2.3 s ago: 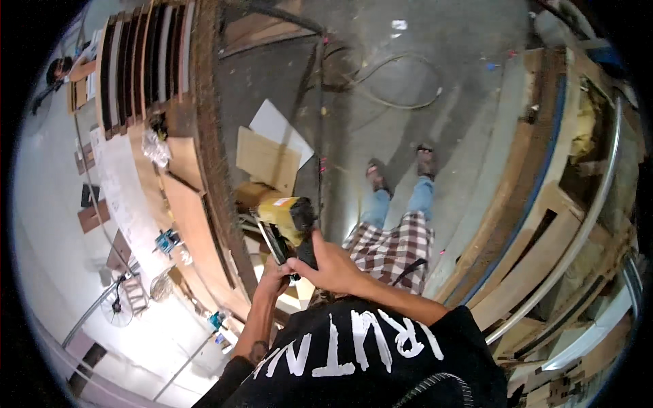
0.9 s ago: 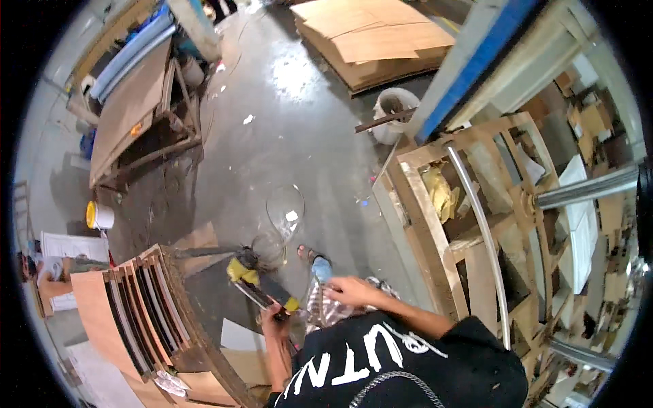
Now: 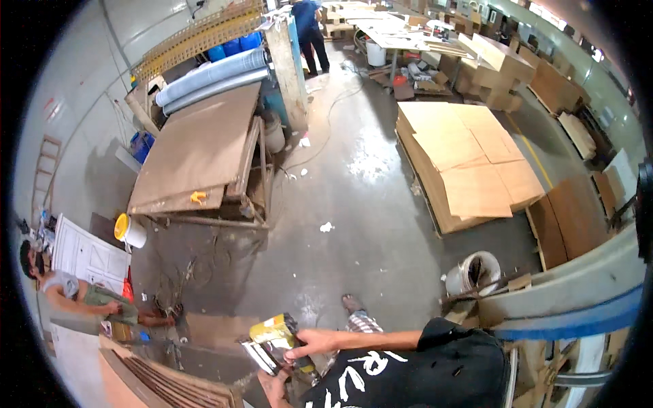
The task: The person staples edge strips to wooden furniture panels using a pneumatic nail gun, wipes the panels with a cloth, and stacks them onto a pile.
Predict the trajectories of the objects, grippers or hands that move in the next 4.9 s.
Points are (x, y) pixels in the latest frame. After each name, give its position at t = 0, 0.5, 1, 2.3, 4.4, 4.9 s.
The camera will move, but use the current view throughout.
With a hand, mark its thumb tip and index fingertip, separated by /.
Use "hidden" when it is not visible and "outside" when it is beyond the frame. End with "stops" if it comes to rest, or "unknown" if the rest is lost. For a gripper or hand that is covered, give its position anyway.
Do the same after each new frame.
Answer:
yellow and black pneumatic nail gun: (276, 342) (240, 286) (170, 260) (120, 299) (126, 348) (128, 348)
left hand: (287, 365)/(277, 357) (251, 309)/(245, 307) (180, 281)/(177, 283) (119, 295)/(126, 302) (119, 341)/(124, 341) (123, 342)/(126, 340)
right hand: (287, 355)/(292, 349) (241, 284)/(249, 288) (170, 263)/(174, 266) (120, 297)/(125, 302) (110, 348)/(112, 348) (111, 347)/(113, 348)

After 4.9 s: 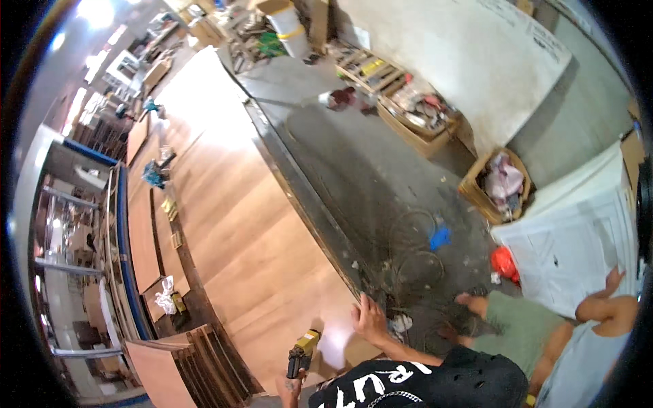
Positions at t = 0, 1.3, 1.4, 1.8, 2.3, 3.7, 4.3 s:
yellow and black pneumatic nail gun: (303, 353) (309, 347) (309, 347) (299, 346) (297, 340) (299, 318) (323, 321)
left hand: (300, 371)/(297, 377) (311, 364)/(301, 370) (309, 365)/(300, 370) (301, 368)/(296, 371) (302, 359)/(298, 362) (301, 337)/(295, 346) (349, 316)/(339, 326)
right hand: (354, 307)/(363, 293) (356, 302)/(366, 287) (354, 303)/(365, 287) (351, 304)/(361, 289) (348, 302)/(360, 290) (347, 293)/(356, 287) (416, 308)/(416, 310)

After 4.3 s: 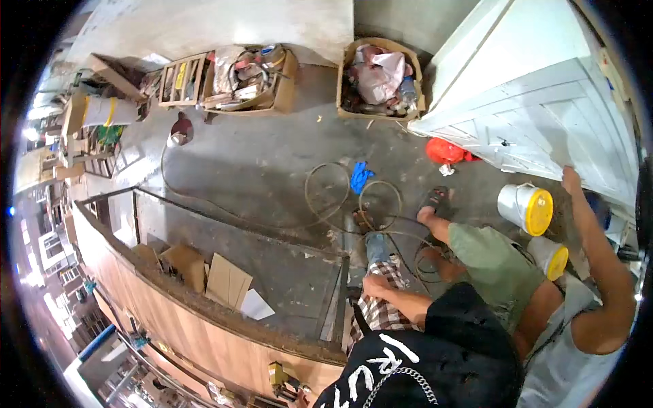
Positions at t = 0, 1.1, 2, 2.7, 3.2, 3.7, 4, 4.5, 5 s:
yellow and black pneumatic nail gun: (283, 380) hidden hidden (281, 376) (288, 371) (285, 370) (284, 361) (297, 389) (320, 402)
tan air hose: hidden hidden hidden (325, 397) (333, 395) (331, 392) (329, 390) (345, 399) (360, 406)
left hand: (297, 364)/(299, 370) (286, 291)/(281, 294) (272, 292)/(267, 293) (294, 386)/(297, 387) (302, 384)/(304, 384) (299, 380)/(301, 378) (295, 374)/(297, 374) (313, 394)/(308, 390) (341, 400)/(332, 402)
right hand: (365, 290)/(368, 290) (374, 244)/(384, 253) (379, 225)/(388, 234) (385, 240)/(397, 243) (388, 257)/(391, 258) (365, 277)/(371, 275) (366, 284)/(371, 282) (322, 390)/(318, 382) (317, 403)/(321, 398)

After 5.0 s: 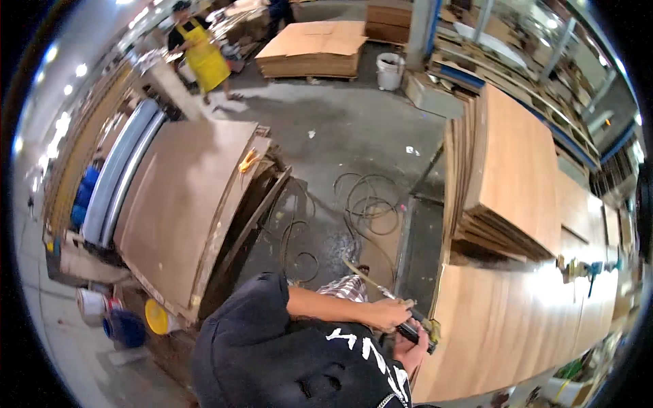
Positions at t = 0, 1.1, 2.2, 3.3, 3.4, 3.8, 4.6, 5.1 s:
yellow and black pneumatic nail gun: (420, 329) (357, 104) (386, 68) (376, 59) (384, 61) (419, 57) (438, 58) (438, 55)
tan air hose: (363, 276) (316, 105) (328, 76) (315, 79) (323, 81) (355, 57) (409, 55) (406, 58)
left hand: (392, 328)/(404, 317) (342, 120)/(345, 125) (362, 70)/(368, 80) (356, 68)/(362, 75) (365, 70)/(369, 79) (390, 56)/(391, 58) (404, 53)/(404, 52) (402, 54)/(401, 54)
right hand: (424, 330)/(418, 321) (388, 124)/(398, 121) (392, 73)/(388, 83) (386, 53)/(382, 54) (392, 54)/(388, 55) (422, 52)/(428, 56) (453, 49)/(455, 56) (451, 47)/(450, 52)

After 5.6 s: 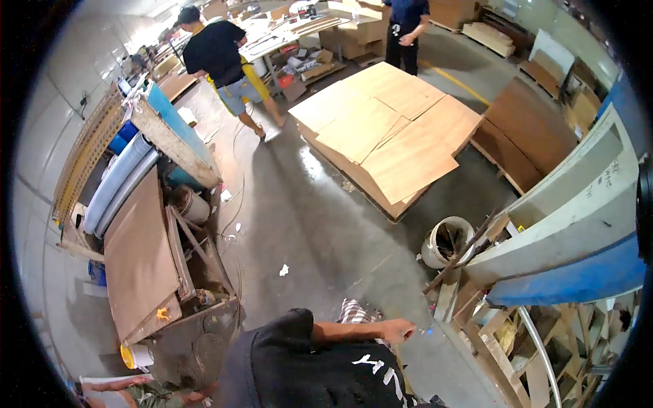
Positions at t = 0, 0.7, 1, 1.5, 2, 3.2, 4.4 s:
yellow and black pneumatic nail gun: (436, 402) (430, 406) (429, 405) (440, 391) (453, 404) outside outside
tan air hose: (400, 363) (402, 382) (403, 384) (404, 361) (408, 370) (415, 404) outside
left hand: (403, 341)/(406, 337) (403, 341)/(406, 337) (403, 340)/(405, 336) (403, 332)/(406, 329) (413, 336)/(416, 333) (439, 398)/(445, 392) (442, 402)/(437, 396)
right hand: outside outside outside (466, 405)/(468, 400) outside/(469, 402) outside outside

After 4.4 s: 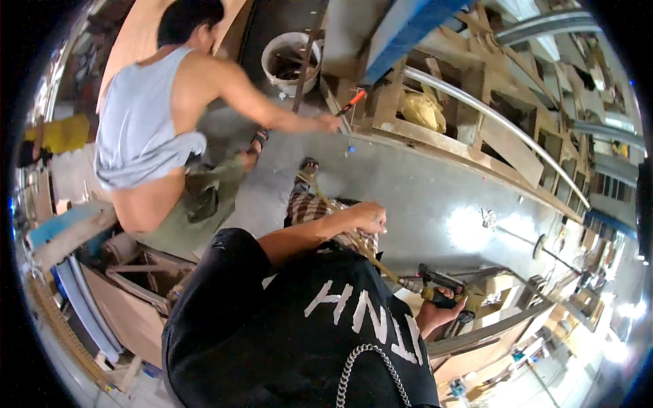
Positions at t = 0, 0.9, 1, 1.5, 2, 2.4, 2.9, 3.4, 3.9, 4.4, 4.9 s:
yellow and black pneumatic nail gun: (444, 293) (463, 324) (463, 331) (468, 339) (450, 373) (444, 391) (456, 382) (464, 380) (472, 377) (480, 374) (473, 373)
tan air hose: (371, 259) (466, 281) (473, 282) (503, 288) (484, 344) (472, 378) (477, 358) (478, 362) (479, 366) (480, 369) (480, 364)
small orange nail box: hidden (408, 384) (408, 384) (408, 384) (408, 384) (408, 384) (408, 384) (408, 384) (401, 379) (394, 375) (404, 374)
left hand: (385, 233)/(375, 227) (460, 296)/(458, 295) (462, 305)/(459, 304) (481, 313)/(476, 310) (466, 358)/(463, 370) (466, 366)/(464, 377) (457, 370)/(455, 364) (415, 376)/(414, 375) (393, 374)/(389, 376) (392, 372)/(392, 373) (400, 374)/(397, 374)
right hand: (466, 297)/(460, 291) (468, 331)/(470, 327) (464, 341)/(466, 336) (470, 344)/(469, 344) (443, 373)/(445, 377) (445, 392)/(446, 398) (463, 385)/(459, 396) unknown

